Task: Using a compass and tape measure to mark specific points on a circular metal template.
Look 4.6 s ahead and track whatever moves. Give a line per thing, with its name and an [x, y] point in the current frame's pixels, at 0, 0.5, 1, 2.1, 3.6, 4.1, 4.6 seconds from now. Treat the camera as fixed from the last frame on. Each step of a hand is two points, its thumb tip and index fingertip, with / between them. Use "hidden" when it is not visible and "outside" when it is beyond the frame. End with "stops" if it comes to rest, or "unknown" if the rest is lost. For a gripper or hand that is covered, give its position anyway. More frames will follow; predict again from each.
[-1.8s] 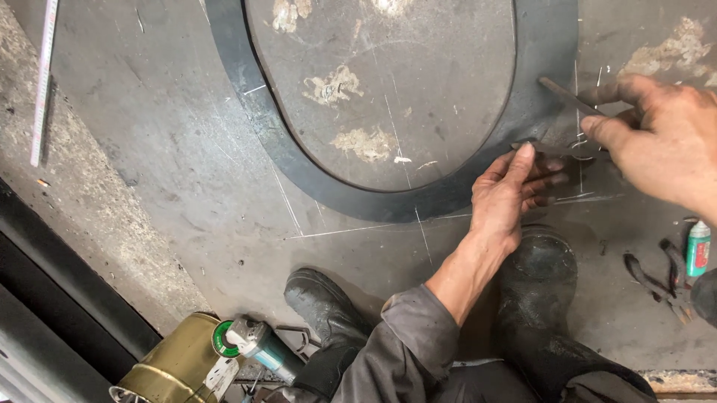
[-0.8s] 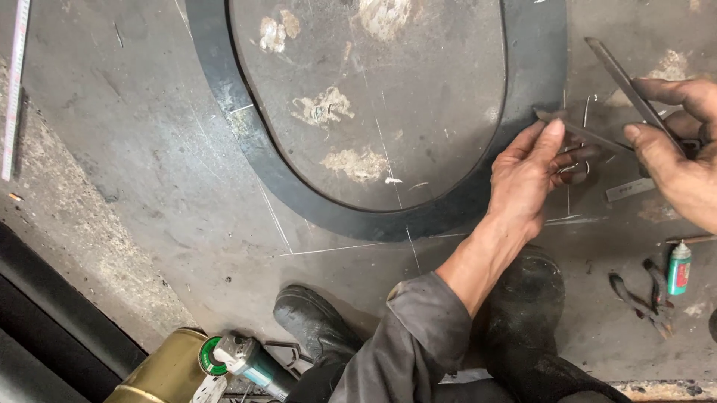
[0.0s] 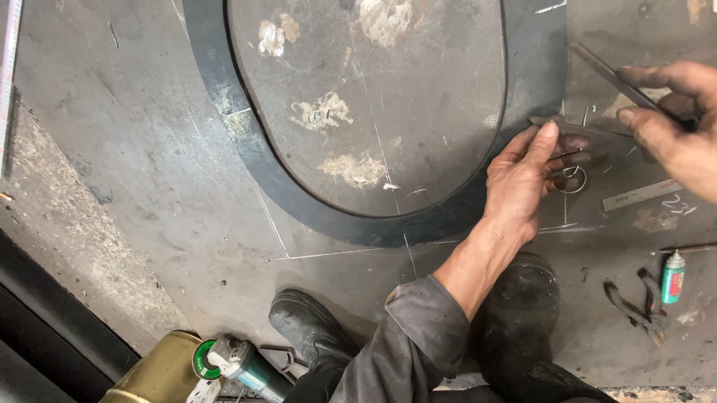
metal divider compass: [627, 107] [614, 83] [610, 85] [507, 237] [445, 297] [454, 295] [502, 227]
left hand: [552, 127]/[564, 127] [550, 127]/[563, 128] [547, 128]/[559, 132] [375, 363]/[363, 333] [345, 349]/[339, 320] [346, 335]/[343, 315] [323, 278]/[298, 247]
right hand: [625, 116]/[632, 76] [616, 87]/[608, 51] [615, 85]/[611, 52] [535, 276]/[530, 248] [451, 334]/[454, 328] [449, 328]/[450, 322] [503, 249]/[501, 244]

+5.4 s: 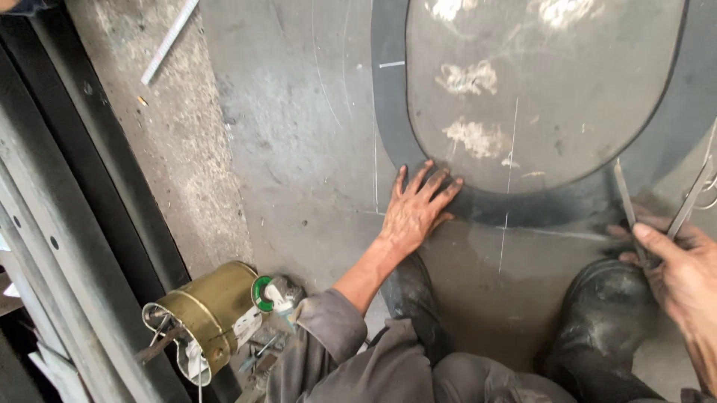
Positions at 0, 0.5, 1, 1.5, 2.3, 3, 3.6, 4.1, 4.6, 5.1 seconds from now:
metal divider compass: [654, 215] [658, 204] [669, 205] [612, 112] [450, 49] [462, 45] [428, 56] [394, 77] [379, 99] [371, 102]
left hand: [451, 217]/[461, 180] [450, 219]/[458, 180] [467, 229]/[465, 206] [466, 230]/[463, 202] [455, 252]/[454, 216] [460, 255]/[461, 221] [462, 248]/[462, 214] [465, 247]/[464, 215] [451, 260]/[451, 230] [448, 260]/[447, 231]
right hand: [640, 229]/[635, 219] [642, 220]/[640, 214] [695, 229]/[692, 225] [609, 153]/[630, 110] [447, 72]/[461, 28] [458, 65]/[478, 24] [430, 72]/[445, 34] [413, 112]/[397, 67] [403, 114]/[380, 94] [390, 106]/[371, 92]

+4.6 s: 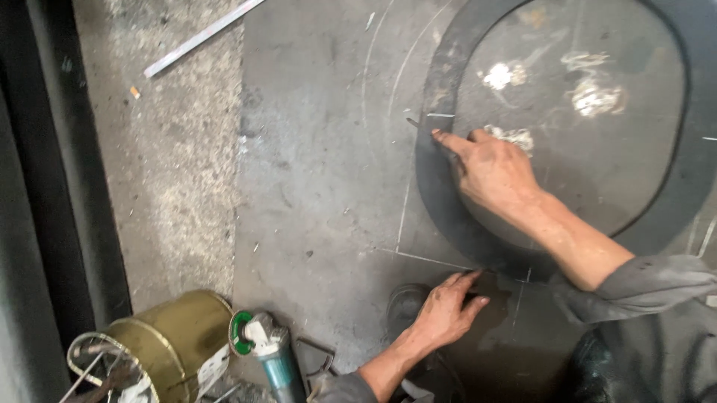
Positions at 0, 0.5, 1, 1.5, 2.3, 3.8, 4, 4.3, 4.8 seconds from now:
metal divider compass: [439, 139] [430, 140] [441, 152] [484, 274] [486, 301] hidden [611, 325] [602, 377] [592, 375]
left hand: [484, 298]/[476, 268] [478, 298]/[471, 269] [476, 295]/[468, 269] [459, 261]/[463, 251] [478, 273]/[479, 269] [513, 289]/[511, 268] [523, 326]/[525, 306] [530, 357]/[538, 338] [519, 371]/[514, 343]
right hand: [462, 157]/[440, 134] [450, 147]/[432, 130] [450, 169]/[439, 154] [487, 288]/[491, 284] [477, 315]/[477, 309] unknown

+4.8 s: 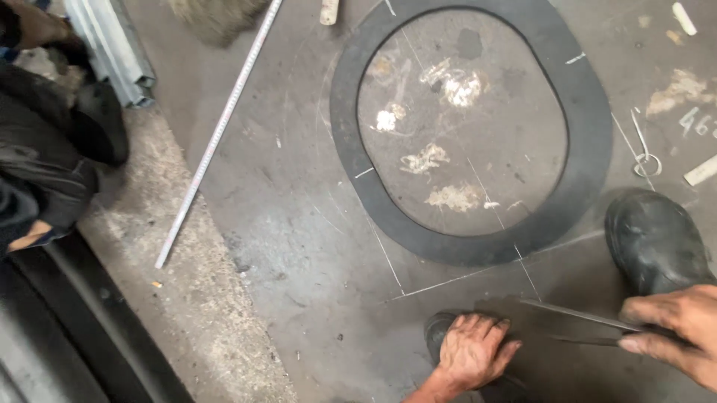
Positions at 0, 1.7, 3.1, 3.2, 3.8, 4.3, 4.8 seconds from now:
metal divider compass: [594, 327] hidden outside outside outside outside outside
left hand: [518, 348]/[507, 325] outside outside outside outside outside outside

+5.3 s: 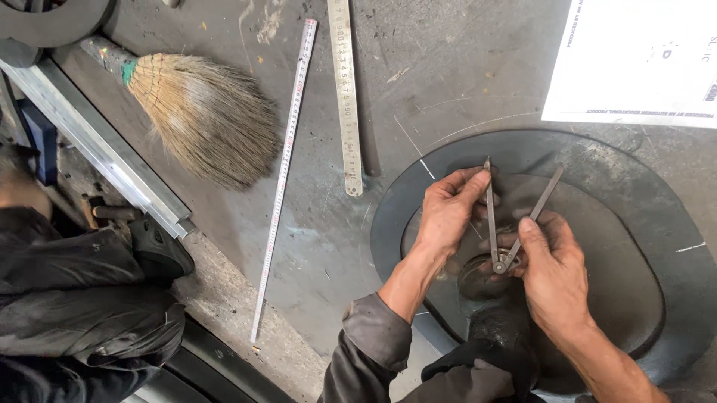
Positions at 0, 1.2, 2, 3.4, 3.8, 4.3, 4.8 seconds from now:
metal divider compass: [510, 221] [513, 218] [511, 220] [560, 232] [565, 232] [560, 233] [559, 231]
left hand: [485, 175]/[493, 174] [483, 170]/[490, 173] [485, 168]/[489, 177] [551, 176]/[548, 175] [551, 174]/[546, 179] [555, 171]/[549, 177] [557, 169]/[551, 174]
right hand: [528, 221]/[517, 219] [534, 215]/[520, 210] [536, 215]/[516, 212] [586, 238]/[565, 231] [594, 236]/[572, 226] [591, 238]/[562, 225] [588, 235]/[558, 224]

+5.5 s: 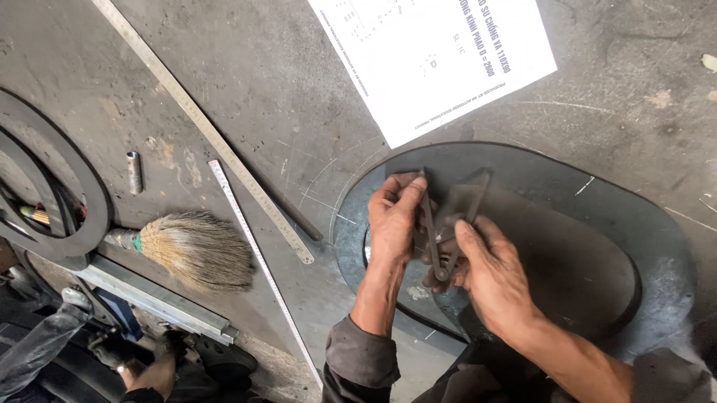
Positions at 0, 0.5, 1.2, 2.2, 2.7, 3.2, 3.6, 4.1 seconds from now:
metal divider compass: [448, 226] [491, 231] [490, 231] [488, 227] [486, 227] [491, 228] [486, 227] [484, 232]
left hand: [421, 179]/[425, 183] [471, 180]/[474, 177] [471, 179]/[473, 180] [469, 172]/[469, 176] [468, 172]/[470, 176] [469, 170]/[469, 176] [467, 170]/[468, 174] [468, 174]/[467, 180]
right hand: [463, 227]/[447, 226] [506, 234]/[487, 235] [507, 236]/[488, 235] [506, 228]/[482, 225] [503, 229]/[481, 229] [510, 224]/[485, 225] [507, 224]/[481, 224] [503, 233]/[479, 231]

